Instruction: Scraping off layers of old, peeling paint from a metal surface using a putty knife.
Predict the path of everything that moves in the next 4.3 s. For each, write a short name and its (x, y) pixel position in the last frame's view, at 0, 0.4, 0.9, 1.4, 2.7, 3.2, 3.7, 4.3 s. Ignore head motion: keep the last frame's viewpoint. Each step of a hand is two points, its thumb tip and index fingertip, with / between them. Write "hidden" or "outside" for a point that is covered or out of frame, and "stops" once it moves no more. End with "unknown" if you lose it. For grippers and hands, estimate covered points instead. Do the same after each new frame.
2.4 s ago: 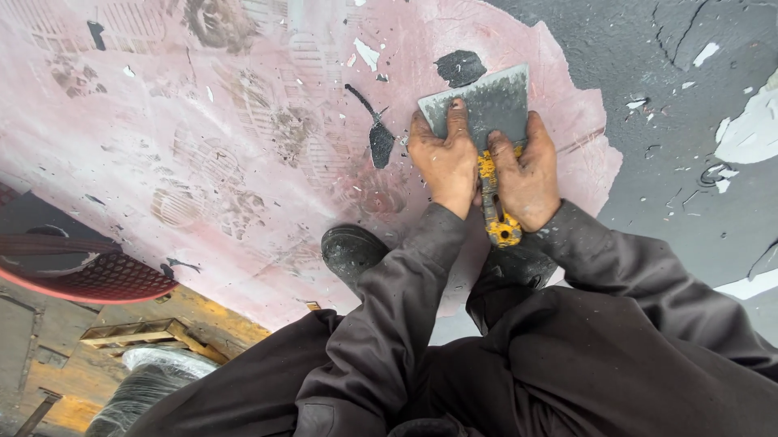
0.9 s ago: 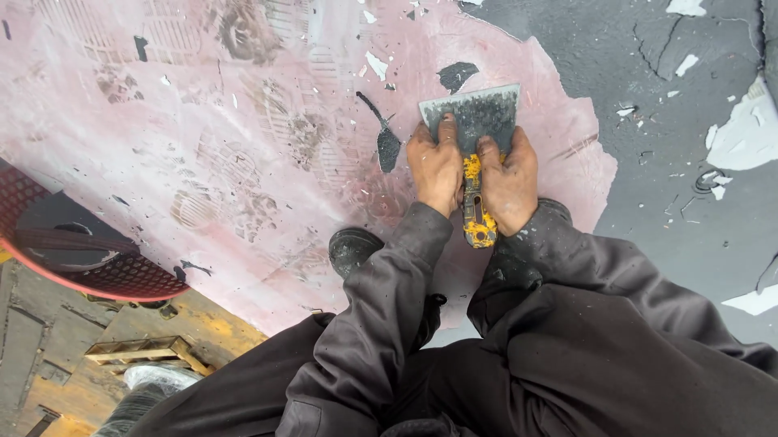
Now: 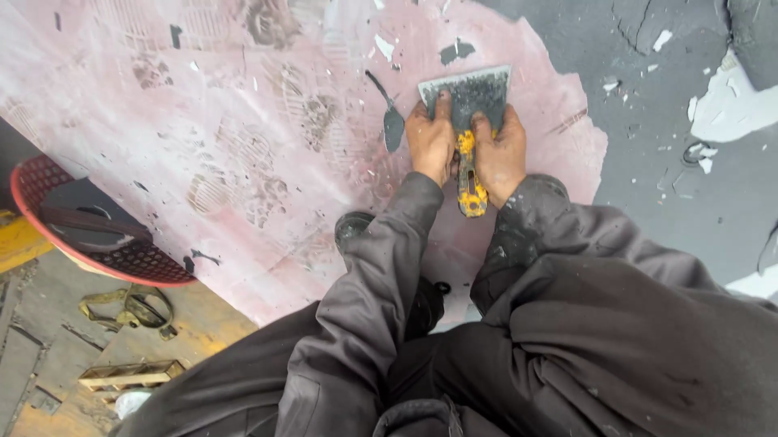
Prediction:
putty knife with yellow handle: (467, 134) (458, 107) (460, 104) (431, 100) (455, 102) (473, 110) (460, 28) (479, 85)
left hand: (445, 94)/(451, 96) (441, 66)/(440, 79) (444, 46)/(439, 60) (431, 44)/(427, 63) (435, 50)/(432, 65) (441, 76)/(446, 82) outside (450, 52)/(454, 57)
right hand: (478, 115)/(479, 109) (471, 92)/(471, 86) (474, 86)/(469, 85) (445, 97)/(443, 107) (469, 86)/(477, 80) (483, 92)/(494, 76) (473, 22)/(474, 16) (477, 106)/(466, 119)

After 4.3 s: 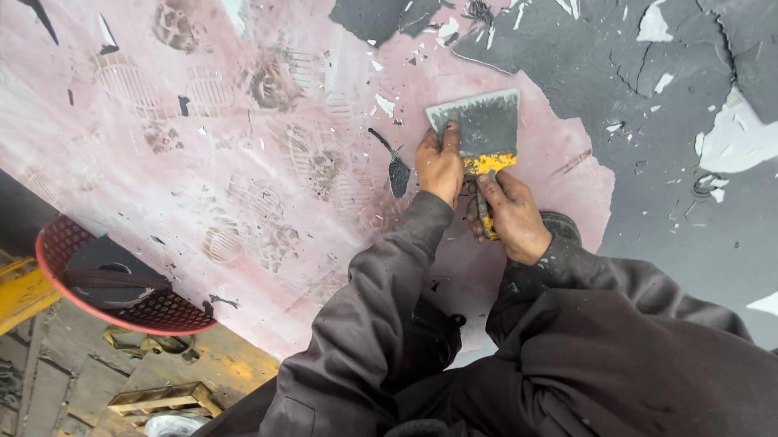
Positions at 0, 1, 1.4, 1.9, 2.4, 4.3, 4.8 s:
putty knife with yellow handle: (481, 154) (470, 139) (506, 132) (468, 231) (488, 183) outside outside
left hand: (451, 126)/(455, 125) (344, 110)/(363, 116) (323, 55)/(330, 46) (221, 187)/(222, 183) (239, 260)/(233, 250) unknown
right hand: (481, 177)/(471, 188) (477, 141)/(469, 156) (510, 159)/(504, 169) (476, 242)/(469, 251) (506, 191)/(504, 201) outside outside

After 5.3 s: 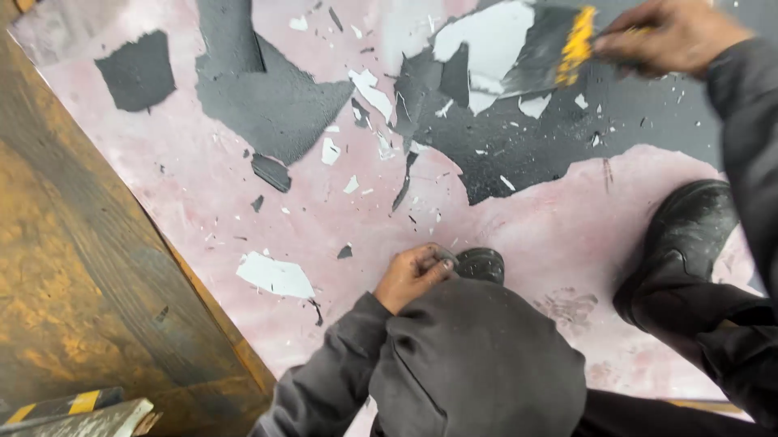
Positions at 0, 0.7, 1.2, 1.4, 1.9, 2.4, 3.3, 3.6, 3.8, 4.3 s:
putty knife with yellow handle: (569, 49) (473, 257) (478, 239) (473, 228) (475, 229) (476, 229) (493, 220) (537, 203) (542, 212) (490, 243)
broad gray paint flake: (489, 185) (489, 185) (489, 185) (489, 185) (489, 185) (489, 185) (493, 182) (510, 136) (468, 114) (220, 195)
left hand: (445, 266)/(450, 265) (454, 236)/(462, 233) (457, 225)/(459, 236) (455, 206)/(453, 210) (461, 192)/(459, 204) (468, 192)/(466, 193) (496, 189)/(482, 191) (546, 156)/(540, 148) (499, 152)/(490, 126) (371, 226)/(370, 208)
right hand: (589, 75)/(578, 58) (479, 277)/(472, 272) (476, 257)/(470, 263) (469, 240)/(461, 244) (473, 235)/(460, 237) (473, 229)/(459, 237) (490, 231)/(478, 239) (530, 232)/(512, 233) (547, 243)/(528, 243) (487, 257)/(475, 264)

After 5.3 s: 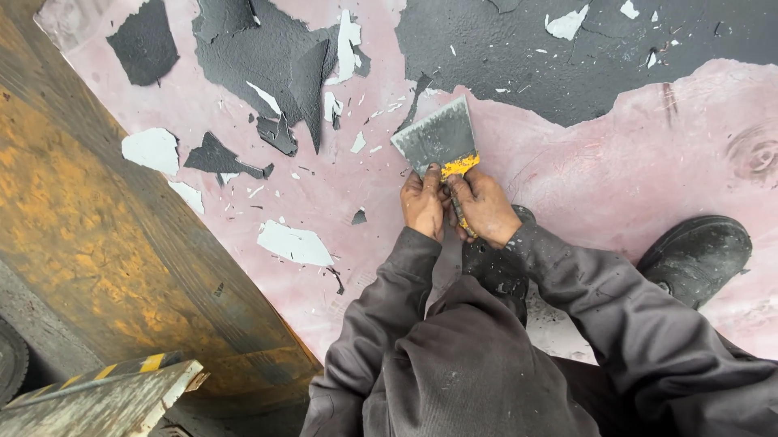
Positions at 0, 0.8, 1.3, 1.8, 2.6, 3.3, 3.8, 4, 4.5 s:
putty knife with yellow handle: (449, 160) (421, 158) (433, 70) (440, 159) (435, 102) (621, 58) (624, 70) (479, 132) (436, 96)
narrow gray paint strip: hidden hidden hidden hidden hidden (480, 53) (382, 11) outside outside
left hand: (432, 163)/(438, 163) (406, 156)/(409, 155) (418, 48)/(418, 56) (429, 146)/(431, 145) (426, 82)/(429, 86) (483, 77)/(455, 81) (382, 60)/(368, 29) (272, 103)/(265, 101) (420, 91)/(419, 92)
right hand: (451, 175)/(447, 188) (428, 170)/(422, 184) (440, 80)/(430, 100) (453, 168)/(446, 187) (441, 116)/(433, 136) (610, 86)/(588, 102) (607, 95)/(588, 108) (490, 144)/(484, 156) (439, 111)/(434, 128)

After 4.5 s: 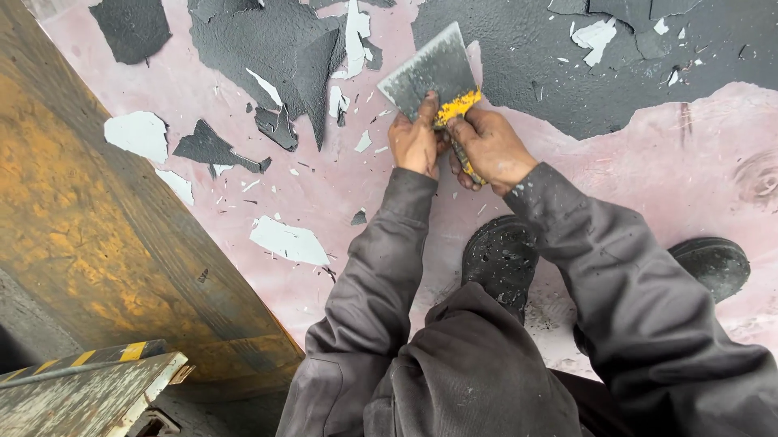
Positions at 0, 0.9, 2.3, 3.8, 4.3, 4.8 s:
putty knife with yellow handle: (449, 104) (442, 43) outside (421, 114) (419, 86) (405, 59)
left hand: (432, 98)/(429, 98) (418, 26)/(427, 42) outside (405, 94)/(400, 101) (406, 63)/(401, 60) (397, 24)/(384, 36)
right hand: (452, 122)/(445, 138) (438, 69)/(427, 82) (457, 8)/(444, 26) (431, 129)/(422, 150) (420, 99)/(411, 118) (403, 66)/(392, 90)

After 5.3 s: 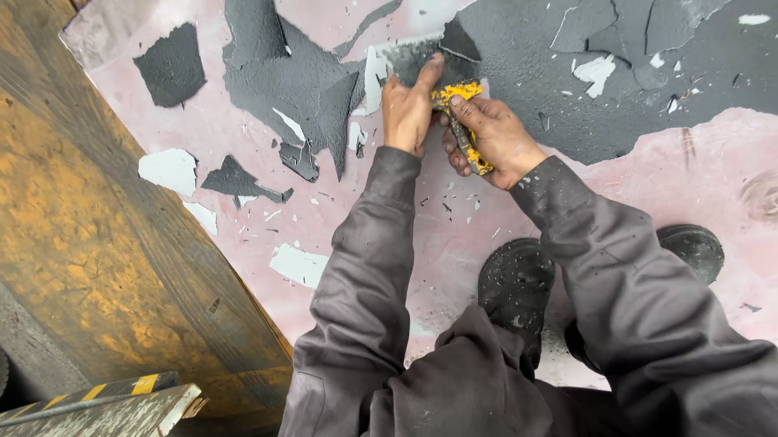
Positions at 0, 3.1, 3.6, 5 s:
putty knife with yellow handle: (445, 91) hidden (469, 6) (433, 152)
left hand: (433, 66)/(419, 80) (417, 190)/(407, 179) stops

